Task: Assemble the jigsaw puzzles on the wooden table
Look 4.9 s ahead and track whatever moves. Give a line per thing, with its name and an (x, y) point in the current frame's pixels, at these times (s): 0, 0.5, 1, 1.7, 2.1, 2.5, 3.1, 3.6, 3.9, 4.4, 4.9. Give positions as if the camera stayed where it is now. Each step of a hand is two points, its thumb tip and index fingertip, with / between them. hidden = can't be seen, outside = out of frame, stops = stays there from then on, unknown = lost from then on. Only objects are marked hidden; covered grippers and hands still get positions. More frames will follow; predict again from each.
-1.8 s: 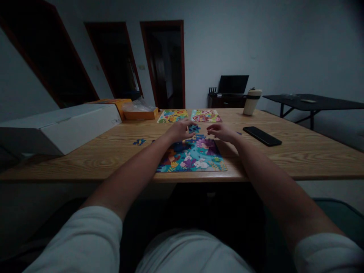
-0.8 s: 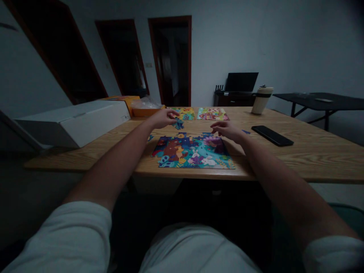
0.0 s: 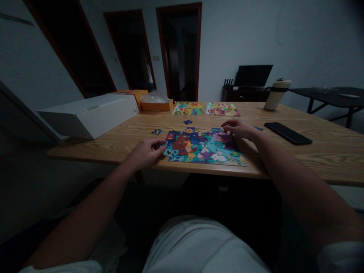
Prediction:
teal leaf-pattern puzzle piece: (162, 150) (161, 156) (161, 156) (172, 154) stops
blue patterned puzzle piece: (156, 131) (156, 131) (156, 131) (158, 132) (161, 129) (202, 116) (206, 127) (211, 130) stops
left hand: (167, 148)/(167, 143) (165, 159)/(167, 155) (165, 159)/(168, 156) (157, 137)/(161, 131) (163, 132)/(163, 128) (203, 120)/(204, 116) (203, 125)/(205, 124) (209, 130)/(208, 130) (209, 132)/(209, 130) (190, 125)/(189, 122) (193, 123)/(191, 118)

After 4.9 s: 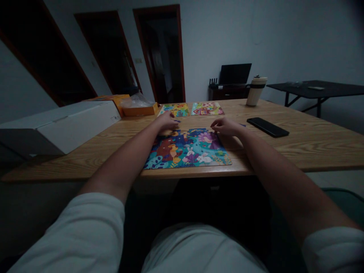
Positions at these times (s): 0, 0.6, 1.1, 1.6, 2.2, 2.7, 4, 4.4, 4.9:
dark navy puzzle piece: (177, 122) (182, 130) (184, 124) (190, 126) (205, 126) (212, 124) (212, 128) stops
left hand: (179, 126)/(177, 121) (185, 136)/(187, 131) (180, 130)/(187, 122) (187, 127)/(188, 117) (195, 127)/(194, 124) (190, 134)/(191, 134) stops
right hand: (214, 129)/(211, 129) (213, 130)/(211, 129) (213, 128)/(211, 129) (212, 125)/(210, 124) (208, 124)/(204, 124) (216, 123)/(215, 122) (212, 129)/(210, 130) stops

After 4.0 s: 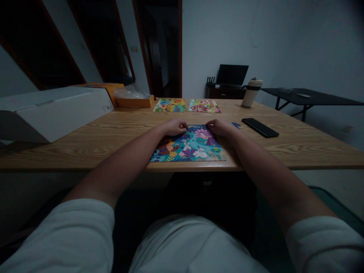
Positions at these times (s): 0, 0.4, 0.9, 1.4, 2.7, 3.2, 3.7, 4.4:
left hand: (186, 132)/(188, 131) (186, 132)/(188, 132) (186, 132)/(189, 131) (186, 131)/(189, 131) (197, 131)/(206, 129) (188, 118)/(193, 116) (139, 165)/(148, 161) (137, 164)/(146, 162)
right hand: (208, 127)/(206, 127) (205, 128)/(207, 126) (205, 127)/(205, 127) (204, 129)/(205, 127) (208, 127)/(207, 126) (209, 128)/(210, 128) (211, 126)/(214, 124) (212, 121)/(214, 121)

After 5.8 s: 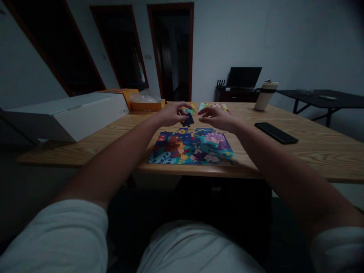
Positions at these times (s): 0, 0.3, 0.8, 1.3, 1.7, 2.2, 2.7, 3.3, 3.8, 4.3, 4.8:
dark navy puzzle piece: (187, 119) (169, 128) (167, 130) (167, 130) (166, 130) (169, 131) (171, 131) hidden hidden hidden hidden
blue and teal puzzle piece: hidden hidden (231, 127) (231, 127) (231, 127) (229, 127) (229, 126) (213, 118) (192, 123) (181, 122) (181, 122)
left hand: (188, 120)/(191, 112) (169, 128)/(169, 125) (168, 130)/(166, 130) (169, 130)/(166, 130) (169, 130)/(165, 130) (174, 140)/(175, 130) (178, 141)/(178, 131) (185, 127)/(185, 121) (188, 126)/(190, 122) (178, 122)/(178, 118) (178, 123)/(177, 120)
right hand: (199, 120)/(199, 118) (220, 124)/(220, 120) (232, 120)/(231, 118) (239, 119)/(238, 119) (236, 124)/(236, 122) (230, 130)/(231, 125) (225, 129)/(229, 120) (212, 123)/(214, 112) (200, 129)/(200, 118) (222, 116)/(222, 113) (222, 117)/(221, 114)

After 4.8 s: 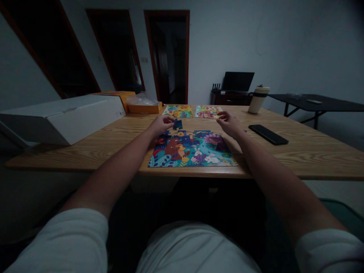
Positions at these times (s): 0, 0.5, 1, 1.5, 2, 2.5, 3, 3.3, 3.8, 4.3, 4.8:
blue and teal puzzle piece: (178, 124) (173, 129) (173, 131) (171, 129) (172, 132) (173, 133) (173, 133) (174, 133) (179, 128) (191, 126) (193, 130)
left hand: (175, 125)/(175, 122) (173, 129)/(173, 126) (175, 135)/(176, 133) (175, 133)/(176, 128) (173, 130)/(171, 130) (174, 134)/(177, 133) (174, 134)/(176, 132) (174, 135)/(176, 133) (180, 127)/(181, 124) (193, 123)/(196, 119) (188, 130)/(196, 130)
right hand: (217, 120)/(217, 117) (216, 122)/(215, 120) (216, 123)/(215, 123) (227, 122)/(226, 122) (224, 126)/(222, 125) (222, 127)/(221, 126) (222, 127)/(221, 126) (221, 127)/(220, 127) stops

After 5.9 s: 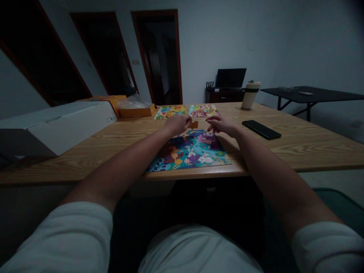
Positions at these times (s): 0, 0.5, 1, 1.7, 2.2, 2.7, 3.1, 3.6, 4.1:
blue and teal puzzle piece: (194, 124) (209, 116) (225, 115) (215, 116) (212, 118) (206, 118) (182, 132) stops
left hand: (189, 122)/(190, 122) (165, 119)/(165, 117) (157, 129)/(159, 128) (155, 132)/(157, 132) (155, 132)/(157, 132) (159, 129)/(161, 128) (178, 132)/(178, 132) (178, 136)/(180, 135) (176, 136)/(179, 134)
right hand: (207, 121)/(205, 122) (213, 119)/(210, 113) (225, 112)/(219, 110) (218, 116)/(214, 112) (216, 117)/(212, 114) (208, 120)/(205, 119) (185, 129)/(183, 130) (185, 133)/(185, 131) (185, 136)/(185, 134)

